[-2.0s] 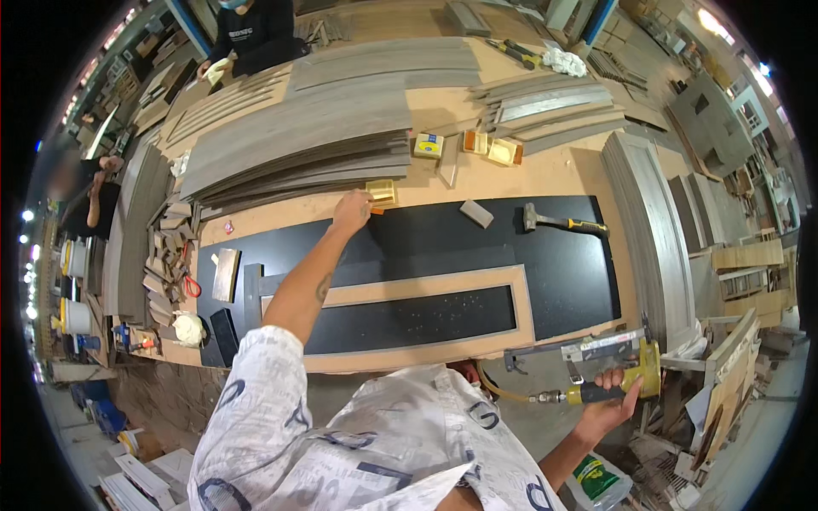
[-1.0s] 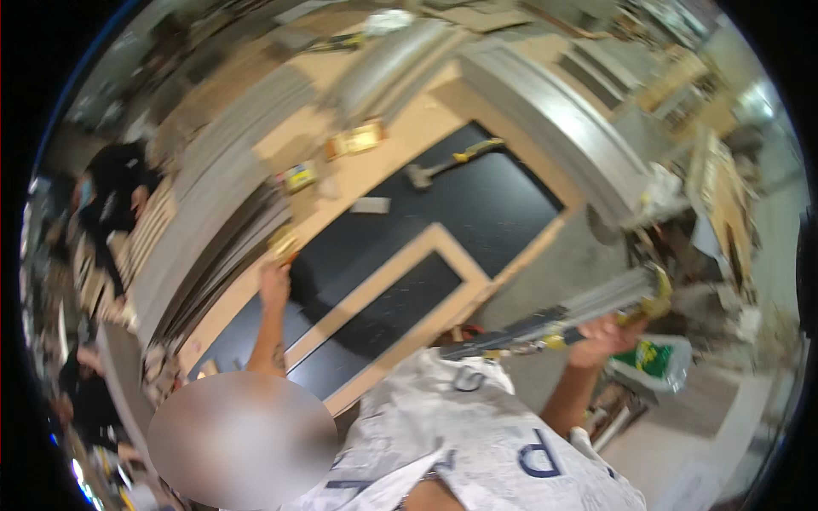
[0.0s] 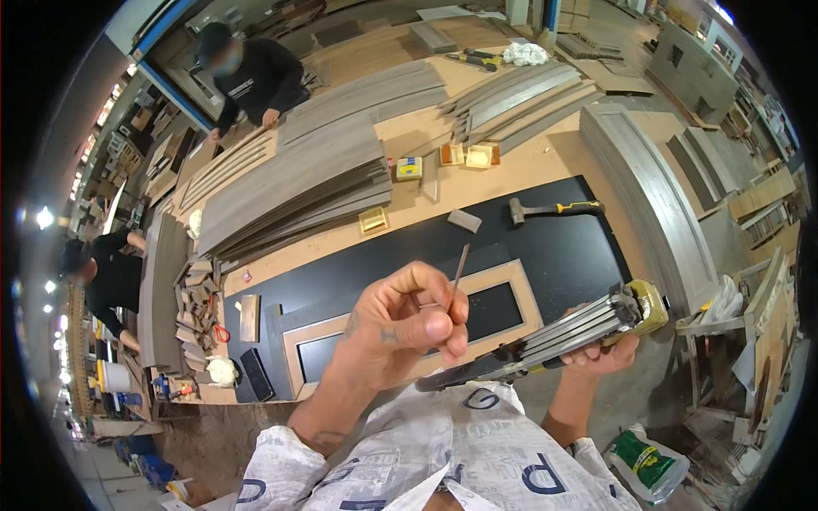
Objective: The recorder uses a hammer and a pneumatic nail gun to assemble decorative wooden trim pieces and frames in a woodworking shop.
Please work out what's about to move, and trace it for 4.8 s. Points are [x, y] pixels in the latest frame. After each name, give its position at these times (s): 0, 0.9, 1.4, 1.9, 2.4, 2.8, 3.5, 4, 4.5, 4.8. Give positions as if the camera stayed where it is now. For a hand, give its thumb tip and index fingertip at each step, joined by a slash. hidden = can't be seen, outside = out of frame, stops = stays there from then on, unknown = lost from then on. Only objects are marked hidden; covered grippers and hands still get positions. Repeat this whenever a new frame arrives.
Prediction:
yellow pneumatic nail gun: [591, 327] [567, 327] [549, 309] [553, 263] [575, 272] [601, 317] [575, 354] [418, 442] [348, 449] [343, 440]
strip of copper-colored nails: [459, 271] [531, 315] hidden hidden hidden hidden hidden hidden hidden hidden
left hand: [445, 317]/[433, 305] [497, 343]/[490, 331] [496, 343]/[471, 306] [264, 272]/[310, 249] [422, 253]/[452, 245] [493, 366]/[490, 340] [484, 363]/[477, 336] [306, 374]/[294, 337] [311, 393]/[294, 343] [311, 390]/[294, 339]
right hand: [638, 339]/[595, 311] [621, 344]/[553, 306] [607, 327]/[538, 303] [617, 277]/[573, 245] [583, 284]/[571, 272] [602, 310]/[603, 310] [575, 353]/[577, 351] [405, 450]/[418, 445] [341, 455]/[352, 444] [334, 445]/[345, 433]

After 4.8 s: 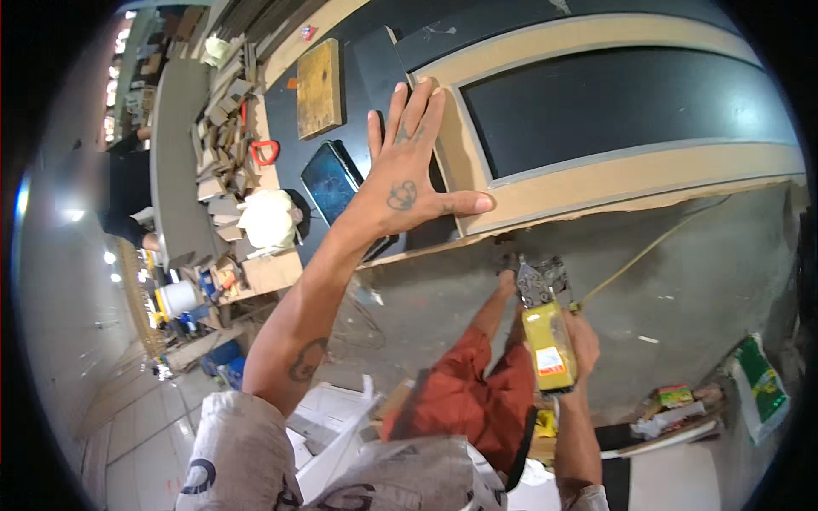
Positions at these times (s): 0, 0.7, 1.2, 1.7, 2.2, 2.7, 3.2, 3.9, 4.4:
yellow pneumatic nail gun: [546, 327] [507, 319] [496, 307] [500, 306] [501, 306] [495, 305] [532, 357] [790, 320] hidden
left hand: [488, 216]/[435, 95] [482, 216]/[435, 91] [481, 215]/[435, 91] [481, 211]/[437, 91] [479, 208]/[434, 86] [476, 212]/[430, 91] [482, 198]/[443, 95] [468, 155]/[435, 100] [481, 153]/[432, 141]
right hand: [524, 339]/[555, 311] [507, 312]/[520, 297] [498, 302]/[516, 284] [502, 299]/[521, 282] [500, 299]/[519, 282] [499, 302]/[511, 286] [519, 379]/[546, 340] [775, 331]/[779, 316] unknown

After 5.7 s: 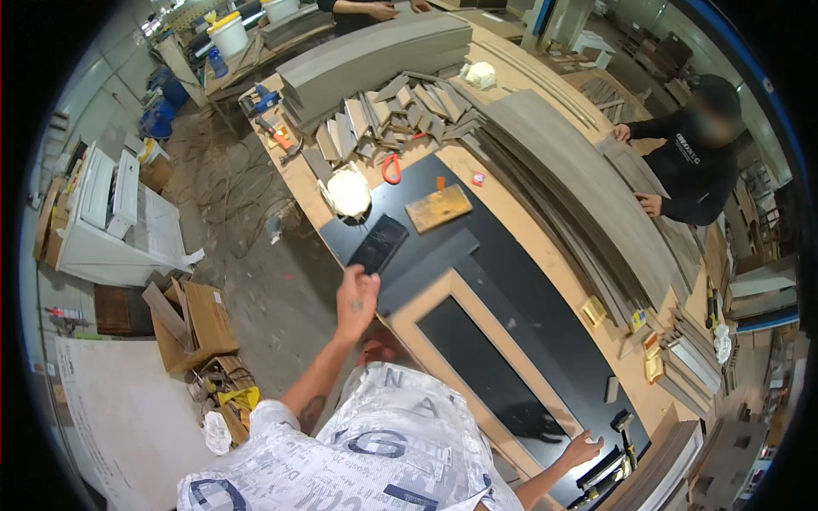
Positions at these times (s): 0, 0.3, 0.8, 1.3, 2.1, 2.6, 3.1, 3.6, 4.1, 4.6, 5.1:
cream-colored glue bag: [348, 193] [351, 186] [399, 189] [479, 346] [464, 315] [420, 315] [414, 323] [416, 323] [419, 322] [420, 324] [449, 321]
left hand: [375, 276]/[364, 272] [367, 208]/[349, 219] [400, 225]/[379, 246] [344, 205]/[347, 211] [360, 218]/[359, 207] [364, 215]/[358, 202] stops
right hand: [592, 431]/[602, 440] [468, 342]/[479, 337] [454, 251]/[426, 234] [540, 382]/[526, 316] [506, 315]/[490, 302] [441, 329]/[455, 315] [435, 336]/[442, 320] [438, 326]/[448, 315] [440, 325]/[449, 314] [440, 329]/[450, 321] [482, 320]/[473, 315]

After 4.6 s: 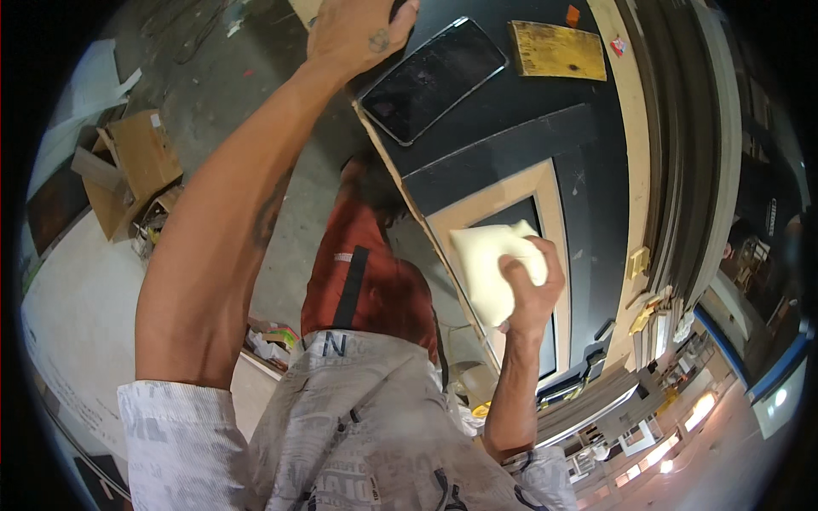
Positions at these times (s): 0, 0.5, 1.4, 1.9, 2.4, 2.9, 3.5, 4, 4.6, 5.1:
cream-colored glue bag: [496, 267] [542, 290] [605, 458] [608, 466] [602, 473] [598, 483] [594, 496] [583, 474] [592, 453] [524, 281]
left hand: [413, 7]/outside [410, 1]/outside [607, 479]/[596, 469] [609, 489]/[603, 477] [603, 492]/[601, 481] [595, 503]/[595, 494] [619, 502]/[610, 483] [642, 507]/[617, 478] outside/[654, 476] [304, 89]/[298, 141]
right hand: [507, 257]/[520, 242] [578, 285]/[559, 255] [611, 449]/[622, 408] [615, 454]/[626, 413] [613, 463]/[627, 424] [606, 474]/[623, 434] [601, 495]/[621, 450] [600, 505]/[632, 455] [614, 476]/[648, 425] [558, 288]/[551, 253]

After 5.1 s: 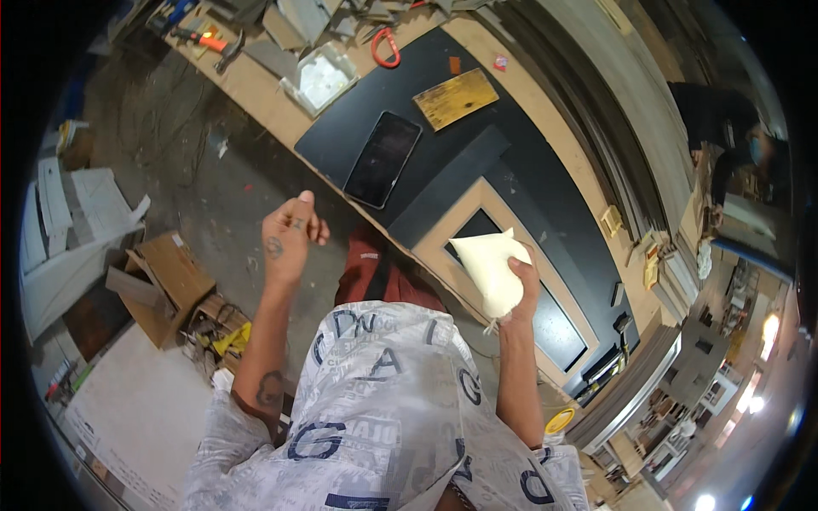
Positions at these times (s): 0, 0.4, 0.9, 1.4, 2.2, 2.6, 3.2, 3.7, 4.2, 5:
cream-colored glue bag: [492, 268] [470, 266] [476, 260] [486, 247] [522, 221] [539, 255] [571, 306] [586, 337] [592, 358] [580, 378]
left hand: [308, 195]/[314, 225] [300, 259]/[305, 275] [301, 264]/[307, 285] [300, 264]/[306, 279] [287, 272]/[292, 275] [299, 247]/[299, 261] [344, 300]/[345, 304] [370, 321]/[364, 323] [372, 311]/[366, 312] [374, 316]/[367, 315]
right hand: [516, 262]/[506, 242] [480, 255]/[483, 241] [485, 248]/[489, 237] [498, 235]/[500, 226] [535, 211]/[539, 205] [553, 249]/[557, 243] [582, 302]/[583, 296] [595, 334]/[597, 328] [600, 357]/[602, 353] [588, 380]/[590, 376]

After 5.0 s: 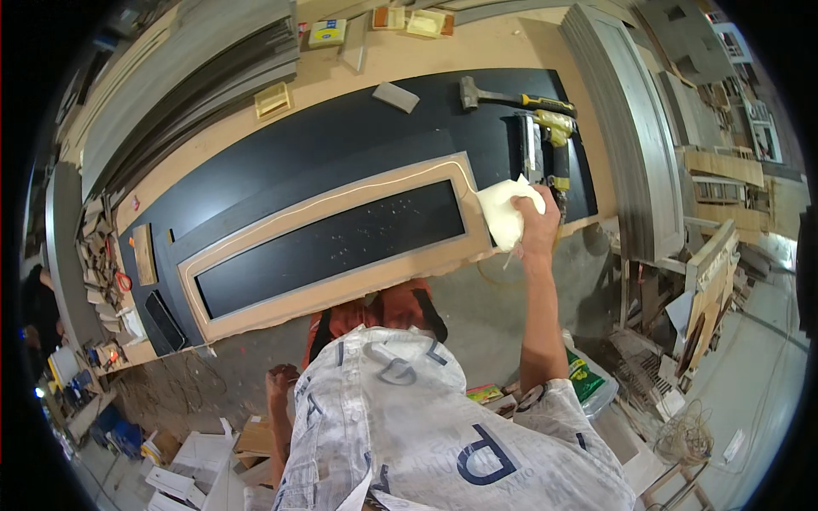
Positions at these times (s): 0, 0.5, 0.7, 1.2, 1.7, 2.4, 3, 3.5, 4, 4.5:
cream-colored glue bag: [507, 210] [519, 259] [506, 266] [440, 276] [346, 296] [233, 304] [207, 289] [207, 254] [218, 327] [168, 362]
left hand: [284, 371]/[292, 370] [266, 348]/[268, 360] [269, 359]/[273, 371] [285, 391]/[294, 392] [289, 405]/[298, 403] [314, 406]/[324, 407] [326, 404]/[330, 406] [314, 403]/[324, 403] [206, 382]/[217, 379] [148, 365]/[157, 365]
right hand: [517, 200]/[522, 190] [527, 249]/[534, 241] [516, 256]/[523, 247] [443, 263]/[451, 249] [337, 282]/[347, 265] [215, 295]/[221, 280] [188, 283]/[194, 269] [192, 251]/[198, 233] [209, 296]/[200, 307] [172, 344]/[174, 342]

